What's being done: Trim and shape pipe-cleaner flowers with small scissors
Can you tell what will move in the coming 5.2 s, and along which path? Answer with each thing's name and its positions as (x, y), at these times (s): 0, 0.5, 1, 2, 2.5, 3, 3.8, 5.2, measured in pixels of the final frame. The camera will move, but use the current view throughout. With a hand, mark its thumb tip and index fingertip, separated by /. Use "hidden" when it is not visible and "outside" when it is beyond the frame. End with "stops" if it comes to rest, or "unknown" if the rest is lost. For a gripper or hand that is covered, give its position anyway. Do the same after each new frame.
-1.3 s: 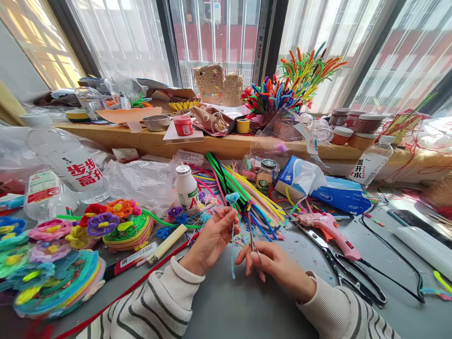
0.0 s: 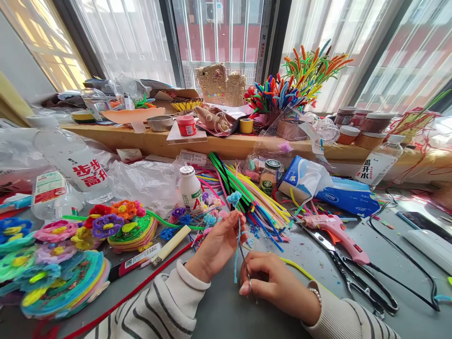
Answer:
small metal scissors: (246, 268) (256, 253) (261, 247) (258, 248) (256, 247) (264, 244) (266, 236) (261, 249)
light blue pipe-cleaner flower with stem: (235, 204) (225, 216) (280, 203) (275, 194) (270, 190) (274, 194) (266, 193) (257, 187)
left hand: (238, 213)/(242, 217) (235, 210)/(247, 218) (248, 220)/(254, 223) (253, 225)/(252, 231) (253, 225)/(252, 231) (257, 231)/(256, 239) (254, 228)/(260, 235) (255, 228)/(259, 241)
right hand: (237, 287)/(247, 294) (246, 265)/(255, 274) (251, 250)/(258, 267) (248, 248)/(254, 267) (247, 250)/(253, 269) (255, 243)/(257, 263) (263, 245)/(259, 260) (259, 252)/(264, 274)

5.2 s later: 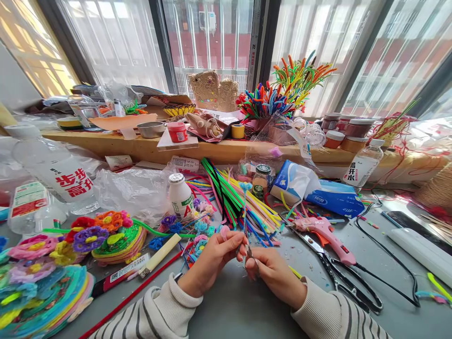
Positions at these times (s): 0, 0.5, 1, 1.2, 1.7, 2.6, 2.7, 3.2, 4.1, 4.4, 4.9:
small metal scissors: (250, 256) (252, 250) (251, 255) (250, 254) (254, 254) (248, 266) (248, 265) (245, 263) stops
light blue pipe-cleaner flower with stem: (246, 193) (245, 188) (260, 198) (256, 198) (262, 195) (223, 195) (219, 191) (217, 191) (207, 191) stops
small pink pipe-cleaner piece: (224, 232) (221, 229) (224, 231) (224, 231) (226, 231) (217, 227) (217, 227) (216, 226) stops
left hand: (244, 235)/(248, 248) (243, 235)/(244, 242) (246, 237)/(243, 247) (245, 236)/(245, 245) (247, 239)/(248, 246) (235, 228)/(233, 235) (236, 229)/(233, 235) (235, 228)/(232, 237) (232, 225)/(227, 231) stops
right hand: (247, 259)/(254, 281) (252, 259)/(252, 280) (249, 264)/(254, 282) (247, 261)/(253, 281) (250, 256)/(254, 275) (252, 278)/(256, 304) (253, 278)/(257, 305) (249, 277)/(257, 305) (250, 273)/(255, 302) (249, 273)/(254, 304) (246, 268)/(257, 295)

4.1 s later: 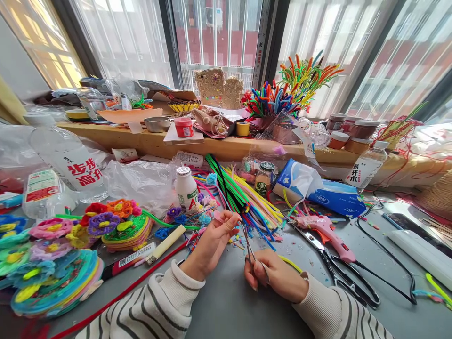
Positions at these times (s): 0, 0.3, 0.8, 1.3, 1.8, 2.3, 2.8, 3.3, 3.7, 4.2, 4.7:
small metal scissors: (250, 252) (249, 251) (249, 252) (257, 245) (256, 246) (257, 244) (260, 243) (260, 241) (263, 243) (262, 240) (260, 239)
light blue pipe-cleaner flower with stem: (213, 184) (215, 182) (213, 182) (263, 198) (252, 192) (254, 192) (261, 198) (255, 192) (275, 200) (266, 197) (261, 200)
small pink pipe-cleaner piece: (218, 216) (219, 216) (219, 216) (233, 227) stops
left hand: (237, 217)/(232, 223) (239, 218)/(235, 225) (239, 218)/(234, 224) (254, 239)/(249, 248) (254, 239)/(248, 246) (254, 239)/(251, 246) (256, 242)/(250, 248) (256, 244)/(251, 253) (255, 242)/(250, 251) (253, 240)/(249, 249) (253, 241)/(247, 250)
right hand: (254, 262)/(257, 290) (253, 262)/(256, 293) (250, 257)/(259, 284) (264, 256)/(255, 277) (254, 250)/(260, 276) (255, 246)/(252, 277) (271, 249)/(250, 277) (262, 246)/(266, 276) (277, 249)/(256, 270) (274, 249)/(256, 272) (265, 245)/(260, 275)

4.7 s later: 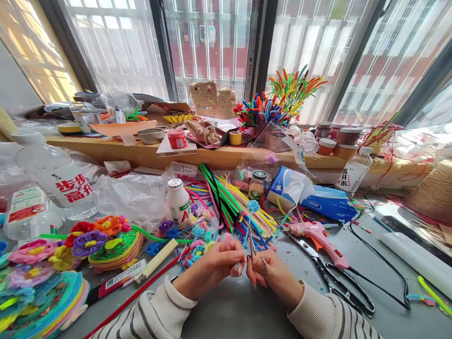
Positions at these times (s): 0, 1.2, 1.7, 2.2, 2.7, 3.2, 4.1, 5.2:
right hand: (256, 257)/(254, 289) (249, 253)/(247, 286) (249, 254)/(249, 286) (247, 253)/(246, 285) (243, 251)/(243, 284) (242, 256)/(247, 284) (244, 263)/(254, 290) (246, 263)/(256, 289)

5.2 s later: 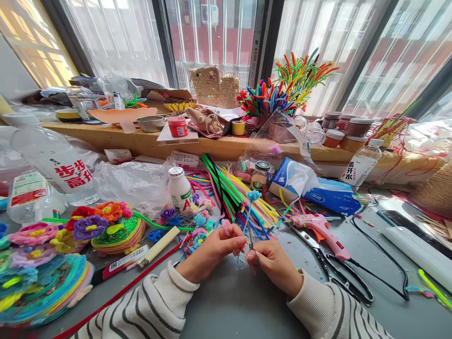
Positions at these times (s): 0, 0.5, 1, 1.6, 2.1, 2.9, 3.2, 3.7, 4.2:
small metal scissors: (251, 245) (252, 247) (255, 239) (253, 242) (252, 242) (258, 238) (252, 251) (244, 267) (243, 270)
light blue pipe-cleaner flower with stem: (252, 201) (250, 202) (248, 202) (254, 207) (252, 204) (238, 198) (229, 191) (224, 192) (224, 194)
small pink pipe-cleaner piece: (226, 225) (228, 228) (226, 226) (229, 228) (227, 228) (225, 225) (215, 221) stops
left hand: (247, 239)/(240, 245) (249, 245)/(241, 249) (248, 241)/(239, 246) (250, 247)/(242, 250) (249, 244)/(241, 250) (244, 235)/(240, 243) (234, 223)/(235, 229) (233, 221)/(229, 231) (234, 222)/(227, 234)
right hand: (247, 252)/(257, 277) (253, 257)/(251, 279) (252, 249)/(254, 269) (250, 251)/(250, 274) (249, 250)/(253, 275) (255, 247)/(256, 275) (255, 260)/(248, 291) (244, 290)/(251, 304) (244, 291)/(251, 313)

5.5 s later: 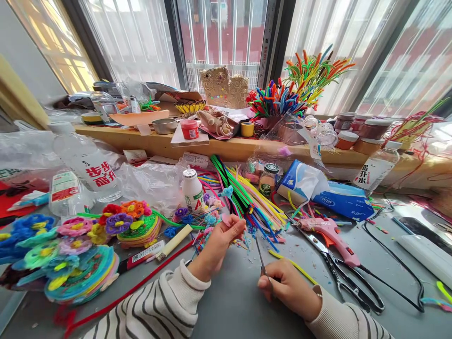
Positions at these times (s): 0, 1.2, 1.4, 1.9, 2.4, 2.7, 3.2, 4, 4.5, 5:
light blue pipe-cleaner flower with stem: (227, 195) (168, 214) (168, 214) (190, 218) (202, 232) (206, 233) (206, 235) (203, 238) (196, 230) (195, 230)
small pink pipe-cleaner piece: (226, 219) (174, 213) (174, 212) (192, 214) (205, 237) (209, 238) (210, 239) (206, 247) (198, 235) (193, 239)
small orange pipe-cleaner piece: hidden (204, 264) (204, 264) (204, 264) (204, 264) (204, 264) (204, 264) (204, 264) (219, 261) (225, 288)
left hand: (248, 223)/(244, 232) (192, 209)/(191, 209) (185, 209)/(187, 205) (197, 223)/(200, 219) (210, 250)/(206, 247) (211, 246)/(212, 248) (216, 251)/(220, 248) (209, 263)/(202, 259) (214, 258)/(215, 255) (201, 242)/(198, 245)
right hand: (259, 280)/(271, 307) (258, 285)/(262, 306) stops

